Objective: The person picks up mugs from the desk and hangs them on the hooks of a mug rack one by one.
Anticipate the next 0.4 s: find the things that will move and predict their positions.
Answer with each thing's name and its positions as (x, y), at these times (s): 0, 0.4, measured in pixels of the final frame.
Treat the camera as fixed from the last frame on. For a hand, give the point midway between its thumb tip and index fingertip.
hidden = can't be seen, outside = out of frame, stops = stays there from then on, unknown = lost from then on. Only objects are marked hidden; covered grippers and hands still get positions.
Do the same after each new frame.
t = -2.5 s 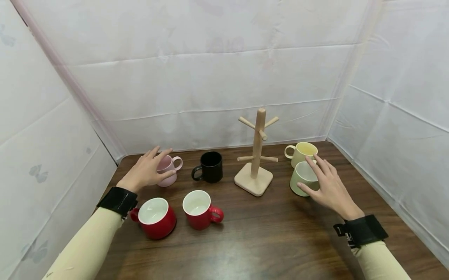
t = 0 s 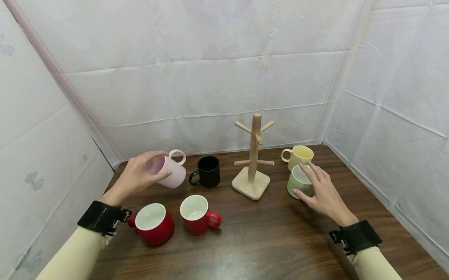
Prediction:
pink mug: (168, 171) (189, 169)
left hand: (162, 164) (179, 162)
right hand: (293, 180) (284, 177)

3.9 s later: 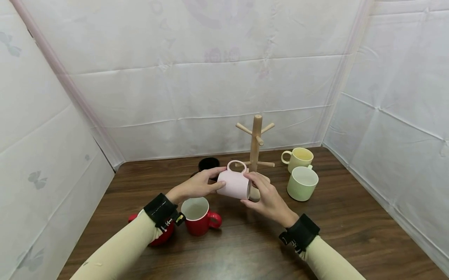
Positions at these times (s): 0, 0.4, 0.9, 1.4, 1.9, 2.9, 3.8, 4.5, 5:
pink mug: (234, 184) (236, 184) (237, 182) (240, 182) (242, 181) (242, 180) stops
left hand: (221, 177) (220, 179) (222, 181) (224, 180) (227, 179) (228, 178) (229, 175) (231, 164) (238, 136)
right hand: (238, 189) (239, 188) (241, 187) (243, 186) (245, 185) (245, 186) (246, 186) (263, 166) (264, 163)

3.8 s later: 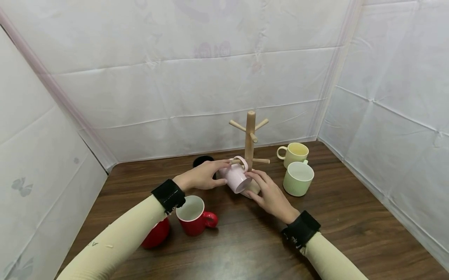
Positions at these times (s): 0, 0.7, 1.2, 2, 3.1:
left hand: (223, 174) (225, 163) (231, 134) (243, 129) (241, 130)
right hand: (241, 184) (258, 163) stops

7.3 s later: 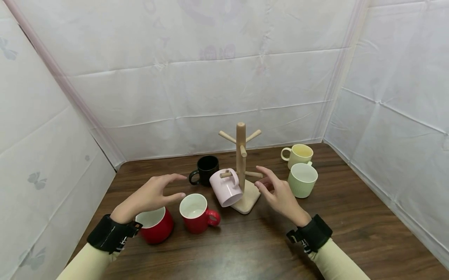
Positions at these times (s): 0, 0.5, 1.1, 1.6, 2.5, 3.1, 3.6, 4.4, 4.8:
wide red mug with white interior: (156, 225) (156, 225) (156, 225) (156, 225) (158, 221) (158, 223) (159, 224) (155, 229) (160, 236)
left hand: (179, 189) (171, 205) (164, 215) (160, 219) (156, 225) (157, 225) (157, 228) (154, 226) (159, 232)

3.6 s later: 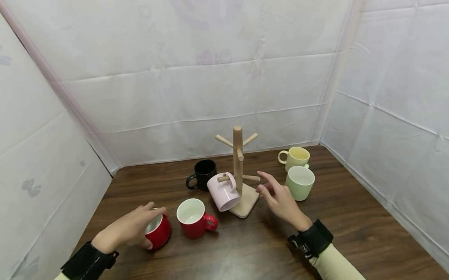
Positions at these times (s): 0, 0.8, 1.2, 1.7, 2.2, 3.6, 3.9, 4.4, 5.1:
wide red mug with white interior: (156, 230) (151, 235) (157, 243) (168, 237) (194, 210) (235, 200) (236, 201) (236, 201) (244, 203)
left hand: (154, 233) (151, 232) (156, 238) (164, 231) (185, 202) (222, 186) (224, 185) (225, 188) (228, 191)
right hand: (254, 181) (255, 180) (257, 180) (259, 178) (256, 177) (240, 205) (240, 206) (240, 208) (247, 208)

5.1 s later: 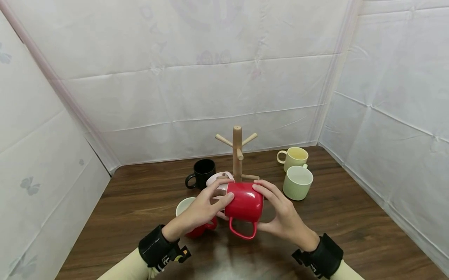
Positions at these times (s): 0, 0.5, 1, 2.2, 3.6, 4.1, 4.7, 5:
wide red mug with white interior: (243, 202) (251, 201) (256, 203) (260, 200) (260, 200) (259, 201) (258, 199) (257, 196)
left hand: (227, 190) (231, 193) (238, 203) (244, 199) (246, 199) (247, 201) stops
right hand: (247, 207) (254, 205) (258, 203) (265, 192) (261, 188) (260, 189) (256, 187) (252, 181)

